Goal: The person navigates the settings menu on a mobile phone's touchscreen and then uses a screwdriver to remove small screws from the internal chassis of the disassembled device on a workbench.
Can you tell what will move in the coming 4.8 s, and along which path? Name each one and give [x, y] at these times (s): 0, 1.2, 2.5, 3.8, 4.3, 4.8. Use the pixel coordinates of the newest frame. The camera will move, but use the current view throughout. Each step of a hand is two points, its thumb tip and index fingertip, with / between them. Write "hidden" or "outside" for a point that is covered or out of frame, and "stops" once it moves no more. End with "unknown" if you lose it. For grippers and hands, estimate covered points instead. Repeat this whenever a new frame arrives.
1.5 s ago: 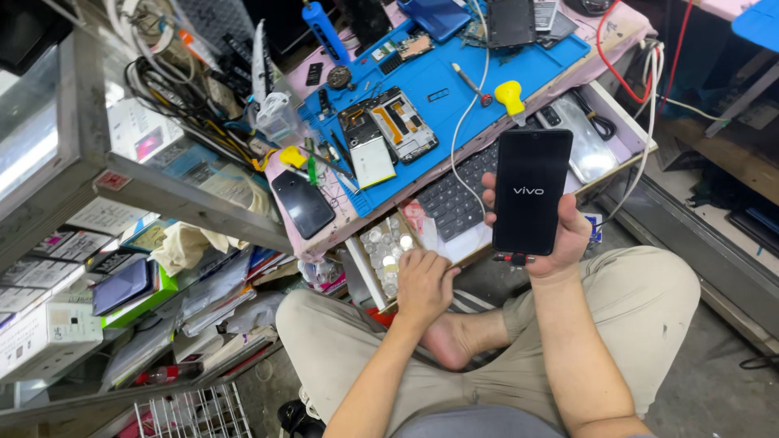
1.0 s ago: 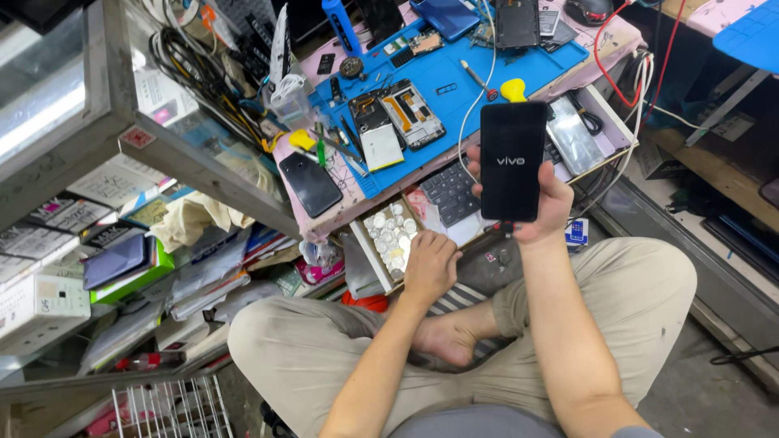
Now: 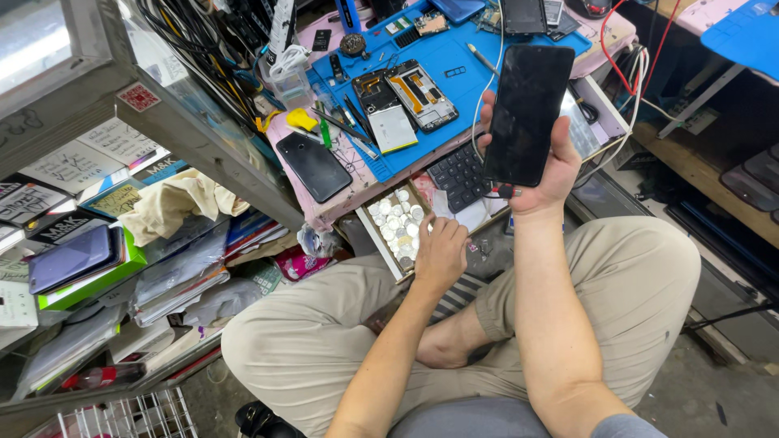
black vivo smartphone: [526, 117] [487, 84] [551, 53] [507, 75] [521, 57] [500, 79]
left hand: [467, 243]/[464, 239] [469, 258]/[464, 239] [462, 256]/[462, 251] [463, 253]/[463, 247] [460, 261]/[461, 254] [464, 255]/[464, 248]
right hand: [571, 118]/[509, 91] [523, 71]/[470, 70] [601, 47]/[537, 38] [545, 61]/[491, 59] [567, 45]/[503, 40] [540, 67]/[487, 57]

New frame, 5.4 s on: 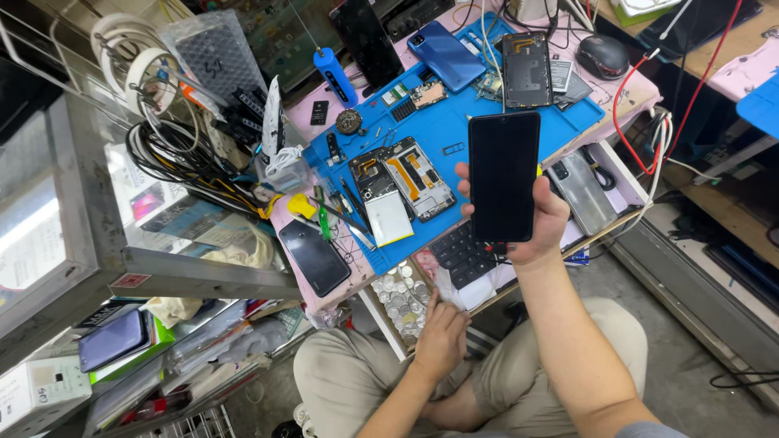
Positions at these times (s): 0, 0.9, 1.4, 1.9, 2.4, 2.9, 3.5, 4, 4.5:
black vivo smartphone: [504, 178] [505, 184] [508, 185] [518, 171] [507, 181] [514, 182] stops
left hand: [464, 323]/[466, 318] [465, 325]/[468, 314] [467, 326]/[468, 318] [465, 332]/[466, 315] [466, 333]/[467, 315] [467, 330]/[467, 314] [465, 330]/[465, 316] [465, 333]/[465, 315] [471, 258]/[461, 233]
right hand: [549, 178]/[488, 146] [545, 183]/[489, 156] [549, 186]/[492, 157] [559, 176]/[510, 148] [548, 182]/[494, 155] [557, 184]/[499, 157] [555, 185]/[497, 157] [557, 179]/[505, 156] [552, 186]/[512, 146]

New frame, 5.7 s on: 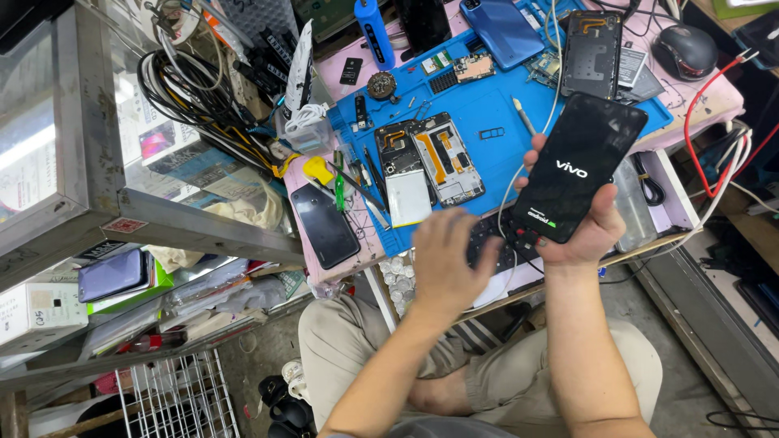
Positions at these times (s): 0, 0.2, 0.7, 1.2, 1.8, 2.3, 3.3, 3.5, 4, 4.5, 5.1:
black vivo smartphone: [575, 168] [579, 166] [609, 161] [597, 160] [596, 159] [588, 161] [596, 160] [597, 161] [594, 161] [590, 161] [530, 170]
white phone battery: [408, 198] [411, 198] [392, 181] [426, 72] stops
red phone back cover with black inside: [399, 158] [399, 158] [399, 158] [399, 158] [399, 158] [403, 160] [414, 152] [412, 153] [378, 132] [394, 141] [399, 161]
left hand: [495, 244]/[473, 218] [440, 224]/[402, 194] [397, 203]/[366, 170] [436, 94]/[414, 60] [381, 135]/[376, 137] [393, 189]/[381, 180] [418, 195]/[415, 178] [417, 201]/[416, 180] [362, 174]/[357, 162] [377, 173]/[371, 158] [388, 204]/[368, 179]
right hand: [617, 190]/[566, 136] [621, 186]/[571, 136] [653, 188]/[603, 135] [642, 183]/[588, 135] [641, 180]/[590, 135] [633, 182]/[583, 137] [640, 182]/[588, 137] [639, 184]/[589, 137] [637, 181]/[588, 136] [634, 181]/[580, 137] [512, 199]/[533, 149]

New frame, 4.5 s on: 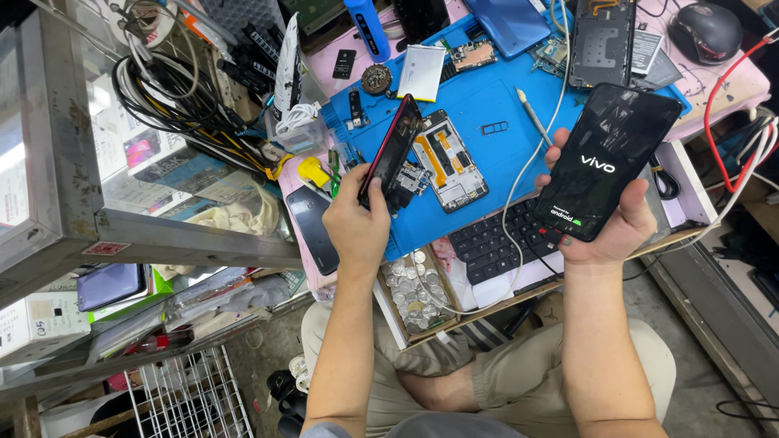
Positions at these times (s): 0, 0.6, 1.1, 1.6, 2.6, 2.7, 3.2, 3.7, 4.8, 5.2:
black vivo smartphone: [601, 163] [536, 175] [491, 185] [589, 156] [536, 245] [531, 250] [502, 226] [475, 178] [456, 182] [454, 177]
red phone back cover with black inside: [391, 150] [397, 169] [376, 194] [377, 203] [377, 203] [377, 203] [377, 203] [377, 203] [377, 203] [380, 193]
phone frame with orange flex cables: [449, 161] [449, 161] [449, 161] [449, 161] [446, 148] [447, 146] [450, 24] [479, 15] [470, 26] [470, 26]
small black motherboard cover plate: [407, 184] [407, 184] [407, 184] [407, 184] [407, 184] [407, 184] [407, 184] [407, 184] [429, 30] [430, 37]
left hand: [374, 178]/[367, 163] [387, 209]/[365, 183] [383, 223]/[348, 193] [434, 205]/[411, 187] [464, 172]/[409, 128] [448, 174]/[408, 133] [448, 73]/[432, 26] [477, 66]/[459, 21] [430, 33]/[418, 6] [380, 181]/[368, 159]
right hand: [650, 186]/[590, 136] [517, 206]/[539, 153] [475, 229]/[477, 191] [556, 191]/[583, 150] [516, 277]/[531, 237] [511, 280]/[526, 241] [489, 261]/[493, 222] [467, 218]/[459, 179] [445, 207]/[438, 172] [442, 207]/[436, 170]

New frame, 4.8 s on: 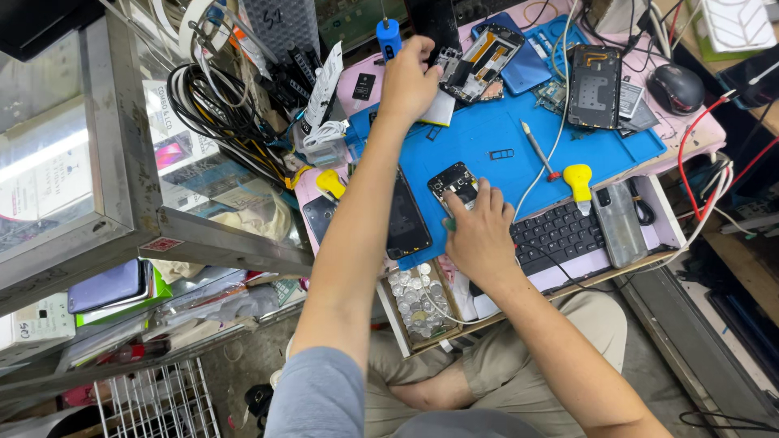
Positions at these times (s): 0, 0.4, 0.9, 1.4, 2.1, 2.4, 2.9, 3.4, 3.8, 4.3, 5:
red phone back cover with black inside: [404, 219] [401, 209] [382, 201] stops
precision screwdriver with red cap: [539, 150] [539, 150] [533, 143] [514, 153] [493, 207] [492, 220] [497, 234] [497, 238] [492, 241] [495, 221] [463, 158]
left hand: [442, 65]/[433, 40] [395, 197]/[384, 176] [416, 252]/[422, 243] [444, 313]/[452, 303] [464, 218]/[459, 202] [455, 221]/[460, 215] [456, 239]/[460, 233] [458, 245]/[461, 240] [456, 246]/[459, 239] [451, 235]/[453, 223] [455, 266]/[453, 259]
right hand: [450, 224]/[446, 192] [447, 224]/[443, 190] [532, 154]/[540, 136] [532, 163]/[520, 150] [523, 220]/[503, 202] [528, 235]/[504, 216] [536, 248]/[505, 229] [537, 256]/[502, 236] [532, 257]/[497, 241] [489, 227]/[491, 194] [453, 165]/[446, 138]

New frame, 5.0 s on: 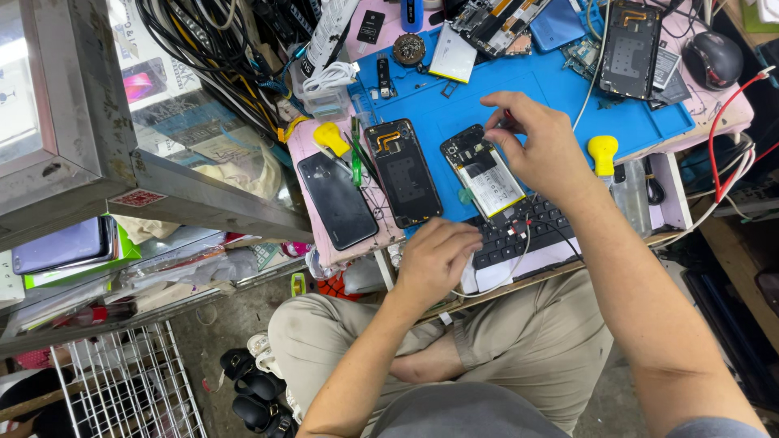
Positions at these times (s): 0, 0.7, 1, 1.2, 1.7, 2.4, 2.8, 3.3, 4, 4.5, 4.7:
precision screwdriver with red cap: [500, 125] [503, 126] [492, 131] hidden hidden hidden [541, 193] [549, 222] [548, 227] [549, 164] [523, 119]
left hand: [477, 246]/[476, 239] [475, 183]/[473, 173] [470, 184]/[472, 162] [471, 183]/[472, 164] [472, 182]/[473, 165] [471, 182]/[472, 172] [460, 196]/[458, 189] [484, 221]/[488, 219] [485, 231]/[486, 232] [483, 216]/[475, 184] [502, 233]/[498, 201]
right hand: [487, 132]/[485, 99] [492, 135]/[484, 109] [485, 131]/[476, 112] [480, 123]/[484, 110] [485, 132]/[483, 115] [480, 135]/[480, 117] [536, 190]/[539, 172] [548, 223]/[551, 200] [549, 231]/[551, 202] [542, 165]/[553, 124] [518, 118]/[522, 79]

